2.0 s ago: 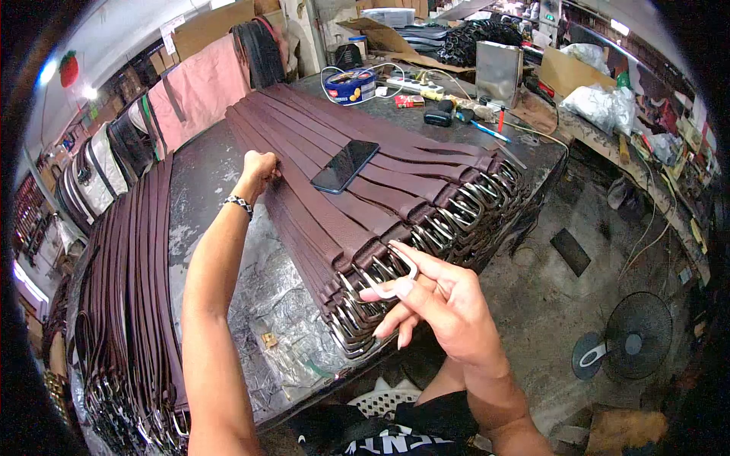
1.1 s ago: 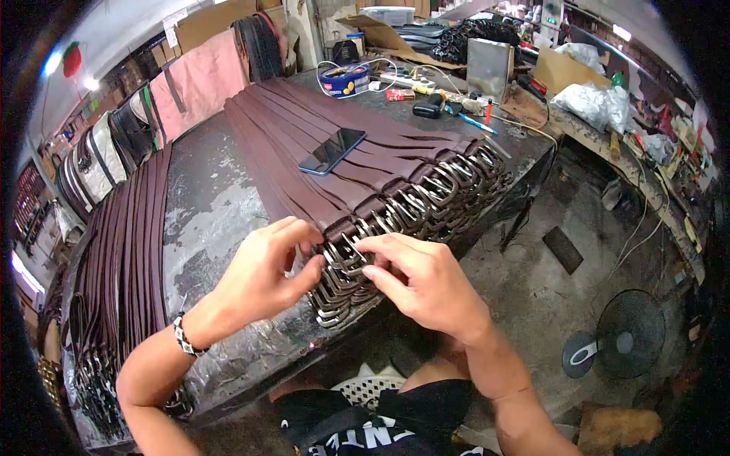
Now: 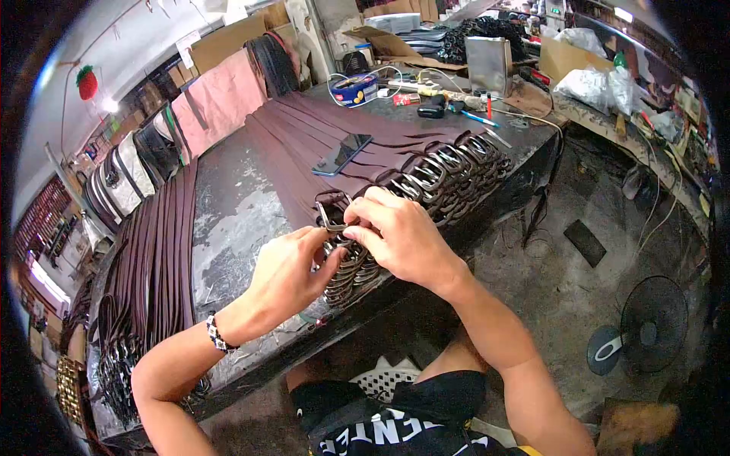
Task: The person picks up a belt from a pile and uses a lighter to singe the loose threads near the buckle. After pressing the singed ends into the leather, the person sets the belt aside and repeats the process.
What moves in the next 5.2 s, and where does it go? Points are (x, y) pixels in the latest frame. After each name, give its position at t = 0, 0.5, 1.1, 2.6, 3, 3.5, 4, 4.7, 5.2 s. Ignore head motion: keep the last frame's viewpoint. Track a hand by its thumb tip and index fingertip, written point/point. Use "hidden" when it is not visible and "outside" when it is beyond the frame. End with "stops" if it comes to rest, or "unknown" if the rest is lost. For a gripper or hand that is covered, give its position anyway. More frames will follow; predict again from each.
brown leather belt with silver buckle: (299, 173) (299, 170) (302, 178) (296, 188) (295, 186) (283, 185) (267, 207) hidden hidden
left hand: (337, 255)/(333, 238) (334, 248)/(333, 239) (353, 272)/(349, 250) (353, 272)/(350, 254) (341, 259)/(336, 226) (328, 218)/(322, 198) (185, 294)/(175, 250) (152, 417)/(143, 404) (165, 388)/(154, 378)
right hand: (352, 230)/(355, 218) (353, 228)/(358, 221) (362, 240)/(364, 231) (370, 247)/(354, 230) (365, 244)/(356, 228) (368, 251)/(356, 235) (293, 308)/(284, 304) (295, 316)/(293, 307) (295, 322)/(293, 311)

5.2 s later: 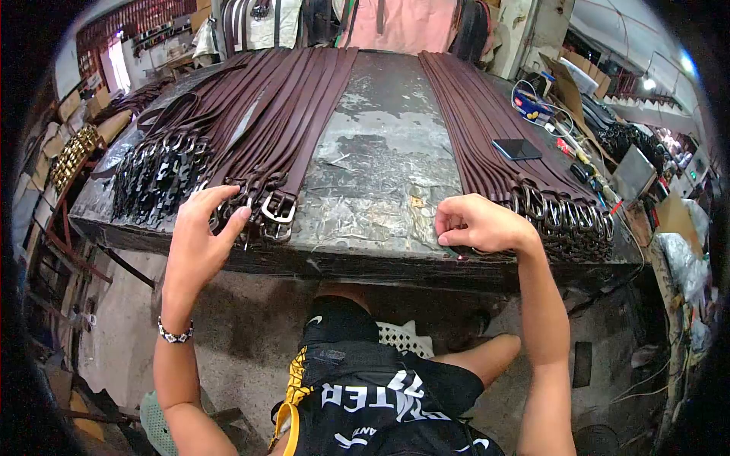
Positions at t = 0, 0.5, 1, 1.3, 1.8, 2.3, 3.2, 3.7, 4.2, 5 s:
brown leather belt with silver buckle: hidden (292, 126) (332, 139) (338, 163) (334, 175) (335, 186) (337, 199) stops
green singeing stick with glowing tip: (452, 250) (449, 260) (443, 258) (440, 262) (410, 252) (411, 268) (356, 242) (353, 245) (359, 242) (371, 242)
left hand: (244, 210)/(234, 190) (253, 187)/(239, 180) (327, 217)/(324, 208) (348, 281)/(353, 265) (310, 259)/(317, 267) (354, 276)/(352, 282) (335, 261)/(338, 260) (333, 255)/(335, 257) (325, 256)/(325, 259) (336, 261)/(333, 273)
right hand: (444, 243)/(447, 234) (446, 251)/(442, 247) (455, 250)/(447, 243) (453, 254)/(448, 251) (419, 248)/(417, 245) (422, 254)/(421, 254) (368, 244)/(372, 238) (366, 247)/(370, 239) (372, 244)/(376, 238) (382, 244)/(386, 237)

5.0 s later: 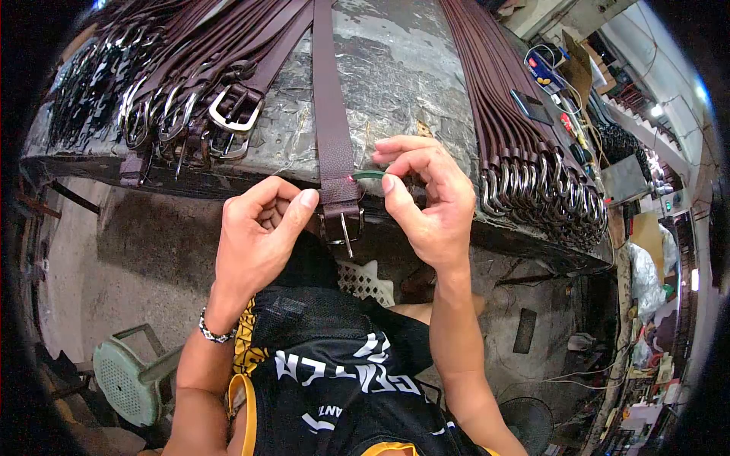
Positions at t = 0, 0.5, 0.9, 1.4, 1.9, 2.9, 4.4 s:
brown leather belt with silver buckle: (330, 112) (330, 112) (331, 121) (330, 123) (328, 126) (340, 111) (340, 132)
green singeing stick with glowing tip: (368, 176) (378, 171) (356, 201) (339, 208) (338, 208) (400, 173) (388, 199)
left hand: (310, 195)/(303, 211) (336, 204)/(319, 205) (307, 208)/(306, 215) (298, 219)/(297, 221) (299, 219)/(298, 221) (361, 203)/(365, 189) (277, 202)/(259, 221)
right hand: (384, 180)/(393, 172) (394, 178)/(402, 168) (372, 209)/(382, 200) (358, 216)/(366, 205) (354, 216)/(362, 207) (414, 185)/(420, 176) (405, 205)/(412, 196)

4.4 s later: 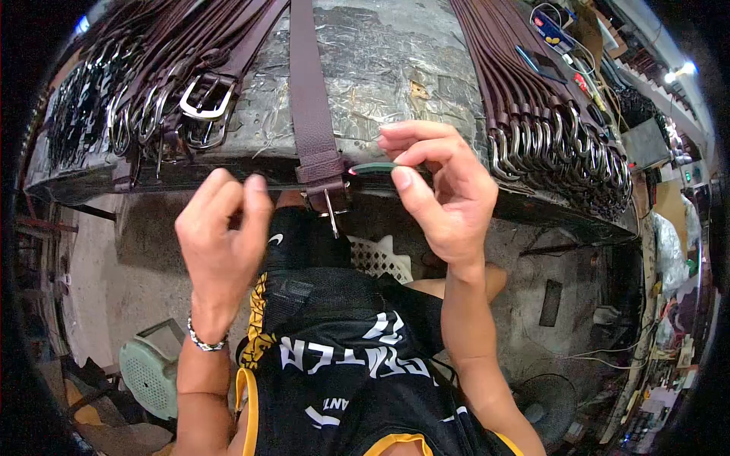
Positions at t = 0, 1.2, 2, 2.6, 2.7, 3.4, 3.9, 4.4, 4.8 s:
brown leather belt with silver buckle: (310, 100) (297, 100) (296, 106) (295, 107) (295, 107) (285, 110) (284, 114) (291, 117) (296, 117)
green singeing stick with glowing tip: (374, 168) (379, 160) (341, 167) (348, 160) (348, 158) (307, 173) (300, 173) (360, 164) (373, 200)
left hand: (259, 184)/(241, 206) (297, 207)/(287, 179) (312, 185)/(308, 177) (266, 185)/(256, 203) (271, 183)/(251, 211) (300, 196)/(300, 198) (302, 197)/(301, 204) (314, 223)/(313, 221) (314, 224)/(313, 221)
right hand: (395, 172)/(401, 161) (404, 165)/(405, 153) (363, 173)/(370, 160) (369, 168)/(375, 156) (372, 164)/(374, 155) (329, 181)/(334, 168) (321, 181)/(325, 168) (381, 170)/(389, 160) (391, 212)/(398, 198)

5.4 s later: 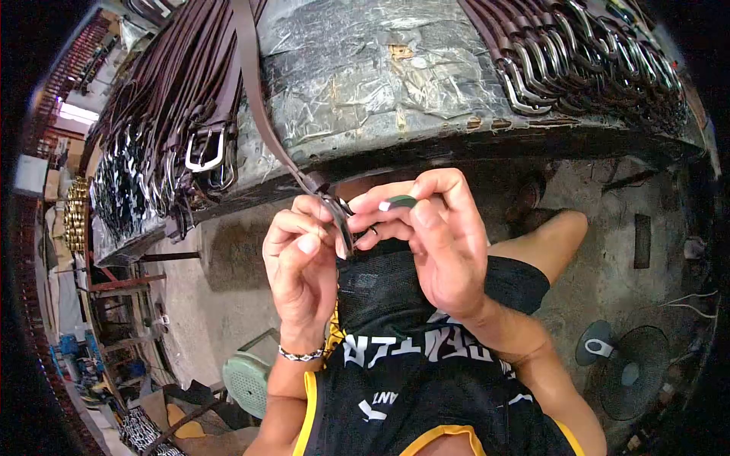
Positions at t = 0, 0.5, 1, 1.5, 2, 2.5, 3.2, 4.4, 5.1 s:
brown leather belt with silver buckle: (257, 112) (265, 131) (271, 144) (269, 146) (275, 144) (279, 144) (279, 145) (283, 153) (275, 129)
green singeing stick with glowing tip: (399, 202) (374, 185) (367, 189) (372, 181) (371, 182) (367, 185) (377, 183) (336, 214) (388, 176)
left hand: (310, 240)/(316, 237) (341, 230)/(340, 228) (340, 230)/(340, 225) (339, 230)/(339, 230) (300, 219)/(317, 228) (328, 221)/(332, 214) (318, 209)/(323, 211) (303, 230)/(308, 231) (286, 211)/(303, 220)
right hand: (420, 207)/(409, 193) (393, 195)/(401, 181) (384, 200)/(391, 183) (393, 189)/(400, 174) (397, 182)/(400, 173) (390, 187)/(394, 176) (397, 184)/(400, 175) (355, 218)/(355, 204) (407, 183)/(410, 168)

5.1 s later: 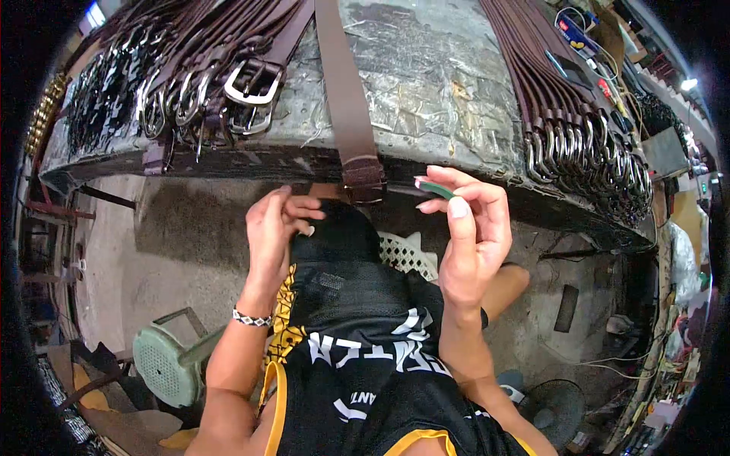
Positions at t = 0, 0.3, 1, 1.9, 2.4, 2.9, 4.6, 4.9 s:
brown leather belt with silver buckle: (347, 100) (342, 89) (332, 70) (428, 24) (451, 24) (480, 37) (617, 5) (510, 51)
green singeing stick with glowing tip: (436, 189) (442, 194) (474, 197) (495, 193) (471, 212) (589, 251) (618, 258) (626, 271)
left hand: (284, 186)/(297, 202) (348, 194)/(341, 180) (310, 171)/(364, 173) (366, 197)/(354, 200) (429, 137)/(426, 127) outside unknown
right hand: (452, 201)/(456, 190) (461, 203)/(462, 194) (496, 204)/(485, 199) (512, 204)/(503, 199) (486, 218)/(478, 210) (600, 260)/(591, 251) (630, 270)/(619, 256) (635, 283)/(625, 271)

